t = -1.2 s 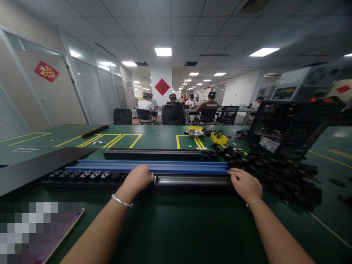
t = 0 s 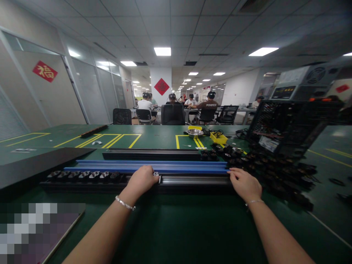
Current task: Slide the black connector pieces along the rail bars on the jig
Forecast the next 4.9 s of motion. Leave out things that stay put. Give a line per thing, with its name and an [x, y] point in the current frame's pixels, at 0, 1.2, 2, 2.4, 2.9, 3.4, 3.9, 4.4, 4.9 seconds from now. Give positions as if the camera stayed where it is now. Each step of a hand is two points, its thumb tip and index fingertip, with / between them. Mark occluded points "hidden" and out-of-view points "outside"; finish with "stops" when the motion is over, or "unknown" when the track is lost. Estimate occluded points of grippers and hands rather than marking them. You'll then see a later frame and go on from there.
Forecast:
black connector piece: [157, 177] [162, 177] [165, 177] [166, 177] [169, 177] [171, 178] [174, 179] [177, 179] [182, 179]
left hand: [158, 176]/[153, 177] [163, 176]/[158, 176] [167, 179]/[162, 177] [166, 181]/[163, 178] [166, 181]/[167, 177] [167, 181]/[166, 181] [169, 181]/[169, 184] [173, 182]/[175, 182] [176, 188]/[177, 178]

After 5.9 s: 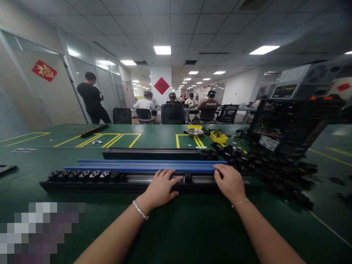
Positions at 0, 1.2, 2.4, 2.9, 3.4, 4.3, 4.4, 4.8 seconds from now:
black connector piece: [188, 178] [196, 177] [207, 176] [213, 175] [217, 175] [226, 175] [227, 175] [230, 174]
right hand: [216, 171]/[213, 167] [193, 177]/[195, 174] [205, 177]/[208, 177] [211, 176]/[214, 177] [214, 175]/[218, 176] [222, 174]/[228, 175] [223, 174]/[229, 175] [225, 174]/[231, 175]

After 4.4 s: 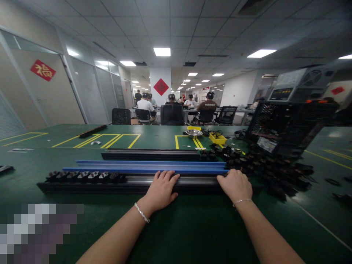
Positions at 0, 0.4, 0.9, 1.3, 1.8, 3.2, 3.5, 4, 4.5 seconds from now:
black connector piece: [226, 176] [229, 175] [234, 175] [237, 175] [239, 175] [249, 176] [252, 176] [255, 176] [258, 177]
right hand: [223, 175]/[228, 177] [225, 175]/[231, 176] [228, 174]/[235, 176] [231, 173]/[239, 176] [235, 174]/[241, 175] [244, 174]/[251, 175] [247, 175]/[254, 175] [250, 175]/[257, 174] [253, 176]/[258, 174]

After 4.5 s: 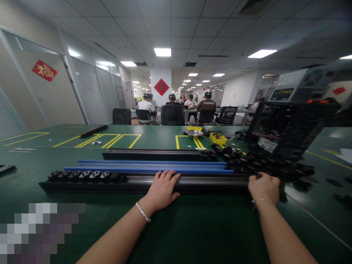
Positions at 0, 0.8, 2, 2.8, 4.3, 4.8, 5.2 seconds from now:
black connector piece: [259, 177] [267, 178] [295, 200] [292, 198] stops
black connector piece: [122, 178] [122, 178] [122, 178] hidden [123, 178] [130, 178] [133, 178]
right hand: [254, 176]/[258, 174] [261, 176]/[265, 175] [263, 181]/[266, 182] [214, 175]/[208, 174] stops

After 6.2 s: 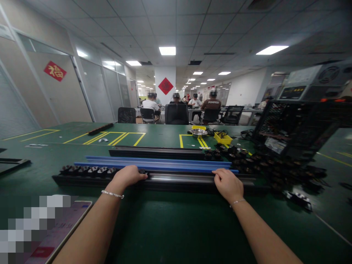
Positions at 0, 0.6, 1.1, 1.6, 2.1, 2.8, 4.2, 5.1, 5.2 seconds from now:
black connector piece: [144, 174] [147, 173] [149, 173] [152, 173] [154, 173] [157, 173] [163, 174] [168, 174] [168, 174]
left hand: [146, 176]/[137, 180] [150, 176]/[140, 180] [153, 176]/[143, 180] [157, 176]/[146, 181] [159, 176]/[148, 181] [161, 176]/[151, 181] [167, 177]/[157, 180] [171, 176]/[162, 178] [172, 176]/[162, 178]

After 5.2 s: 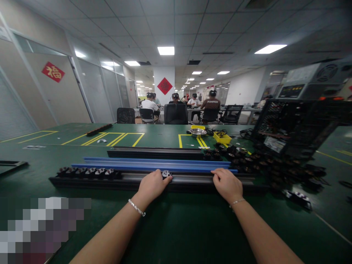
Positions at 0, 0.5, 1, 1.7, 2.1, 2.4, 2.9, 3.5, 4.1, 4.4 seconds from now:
black connector piece: [167, 175] [169, 175] [170, 175] [172, 176] [173, 176] [174, 176] [178, 177] [181, 177] [183, 176] [185, 176]
left hand: [170, 176]/[161, 178] [173, 177]/[163, 179] [173, 178]/[164, 179] [173, 178]/[167, 179] [174, 178]/[168, 180] [174, 178]/[169, 179] [174, 178]/[173, 176] [174, 178]/[176, 175] stops
right hand: [217, 175]/[211, 173] [217, 174]/[211, 173] [217, 175]/[211, 173] [218, 175]/[211, 173] [218, 175]/[211, 173] [217, 175]/[211, 173] [217, 175]/[211, 173] [191, 177]/[190, 169] [186, 179]/[186, 171] [184, 178]/[185, 172]

